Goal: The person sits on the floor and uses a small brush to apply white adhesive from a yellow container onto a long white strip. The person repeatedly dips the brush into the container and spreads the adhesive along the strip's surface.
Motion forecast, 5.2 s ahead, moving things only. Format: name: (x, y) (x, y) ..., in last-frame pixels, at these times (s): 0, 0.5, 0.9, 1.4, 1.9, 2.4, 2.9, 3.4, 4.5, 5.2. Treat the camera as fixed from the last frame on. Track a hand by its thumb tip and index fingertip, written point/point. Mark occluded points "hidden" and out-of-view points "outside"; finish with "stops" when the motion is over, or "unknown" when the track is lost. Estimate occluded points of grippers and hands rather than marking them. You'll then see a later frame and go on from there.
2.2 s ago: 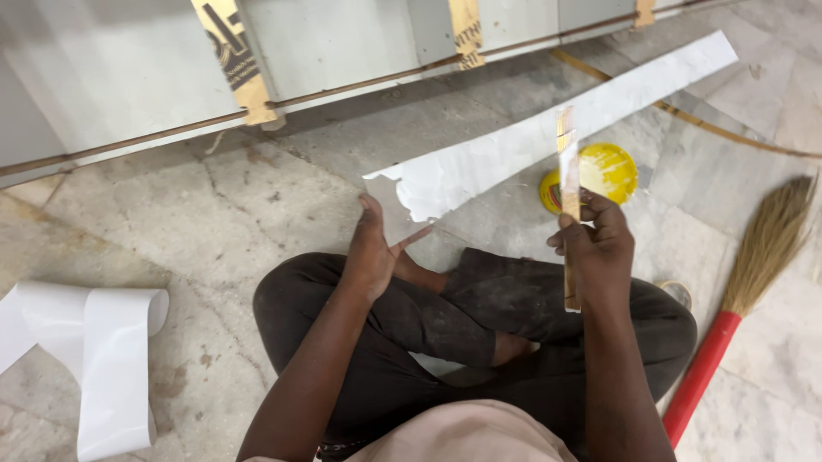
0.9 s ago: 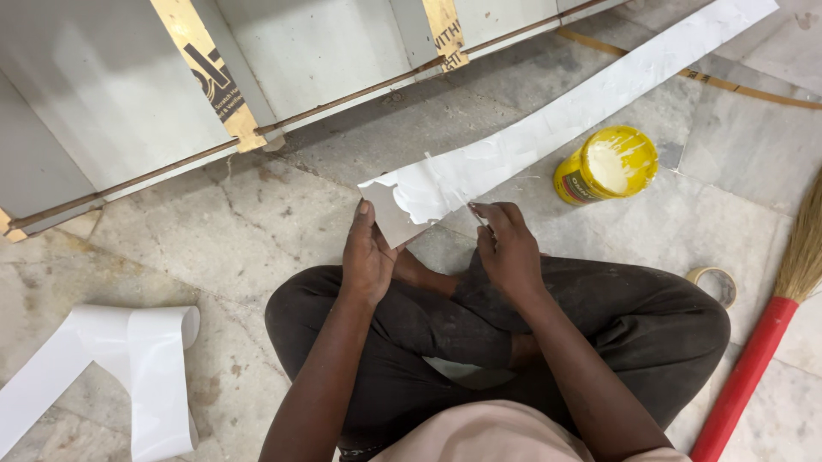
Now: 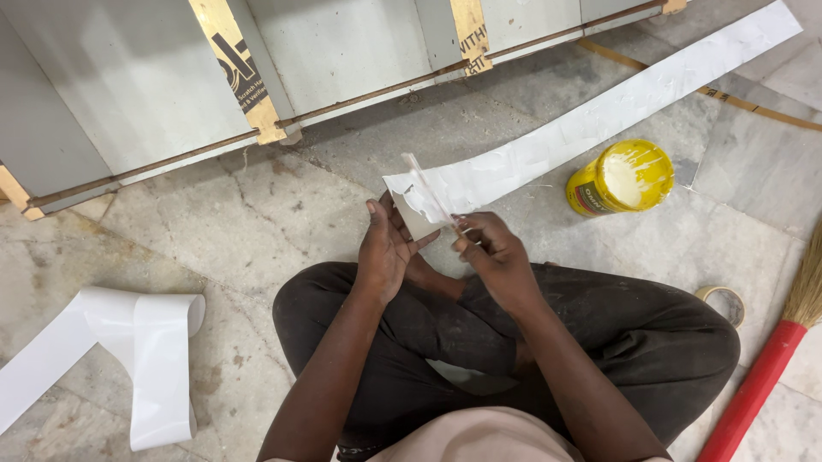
thin flat glue spreader stick: (459, 228) (463, 251) (447, 253) (726, 180) (695, 182) (683, 236) (679, 232) (689, 224) (489, 270) (516, 255)
right hand: (458, 246)/(454, 222) (459, 258)/(456, 238) (456, 267)/(448, 247) (701, 181)/(695, 181) (664, 181)/(663, 182) (692, 242)/(679, 235) (691, 236)/(674, 230) (688, 236)/(699, 225) (492, 280)/(487, 263) (516, 257)/(515, 236)

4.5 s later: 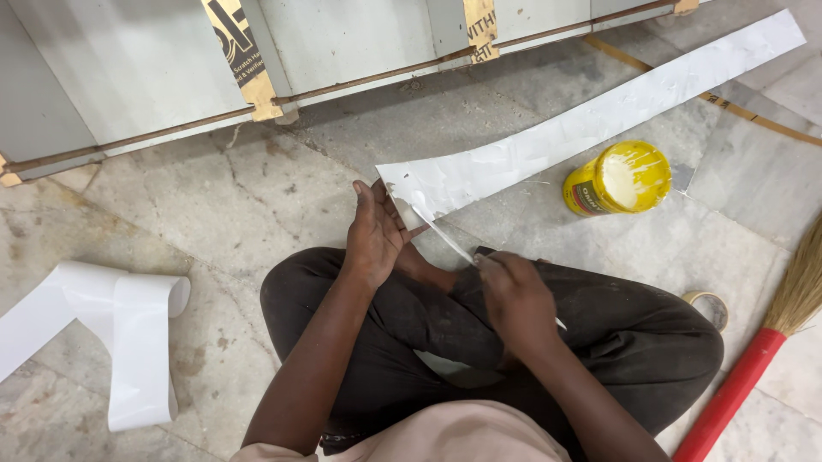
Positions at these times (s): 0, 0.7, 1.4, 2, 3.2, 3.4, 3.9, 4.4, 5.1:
thin flat glue spreader stick: (483, 267) (511, 253) (520, 247) (489, 242) (439, 267) (458, 250) (421, 249) (430, 262) (461, 230)
right hand: (485, 277)/(481, 259) (510, 255)/(510, 233) (526, 260)/(521, 239) (492, 252)/(489, 225) (452, 296)/(441, 260) (469, 273)/(457, 240) (432, 272)/(419, 234) (439, 284)/(428, 247) (475, 257)/(462, 223)

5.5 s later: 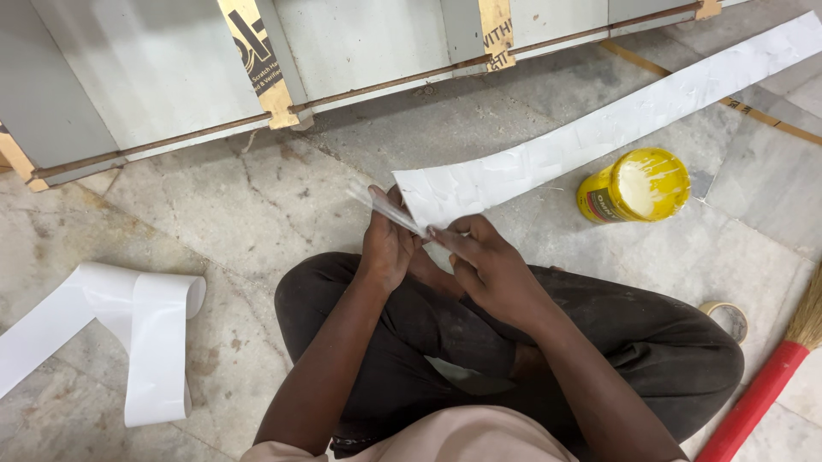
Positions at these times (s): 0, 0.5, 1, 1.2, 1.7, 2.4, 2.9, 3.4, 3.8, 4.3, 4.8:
thin flat glue spreader stick: (434, 237) (470, 228) (458, 226) (477, 227) (474, 235) (517, 234) (478, 248) (493, 225) (486, 231) (522, 256) (508, 292)
right hand: (459, 267)/(432, 232) (487, 258)/(469, 223) (477, 257)/(457, 225) (489, 253)/(476, 222) (495, 256)/(466, 227) (528, 244)/(511, 225) (494, 253)/(471, 237) (514, 244)/(490, 217) (502, 253)/(481, 224) (537, 279)/(517, 249) (516, 311)/(499, 276)

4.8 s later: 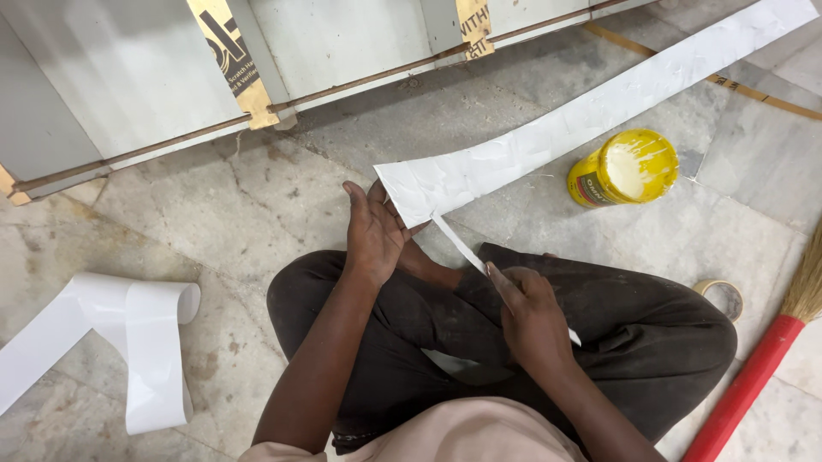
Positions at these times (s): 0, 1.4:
thin flat glue spreader stick: (500, 280) (687, 180)
left hand: (344, 183)/(397, 171) (363, 175)/(404, 171)
right hand: (507, 298)/(488, 264) (726, 120)/(719, 110)

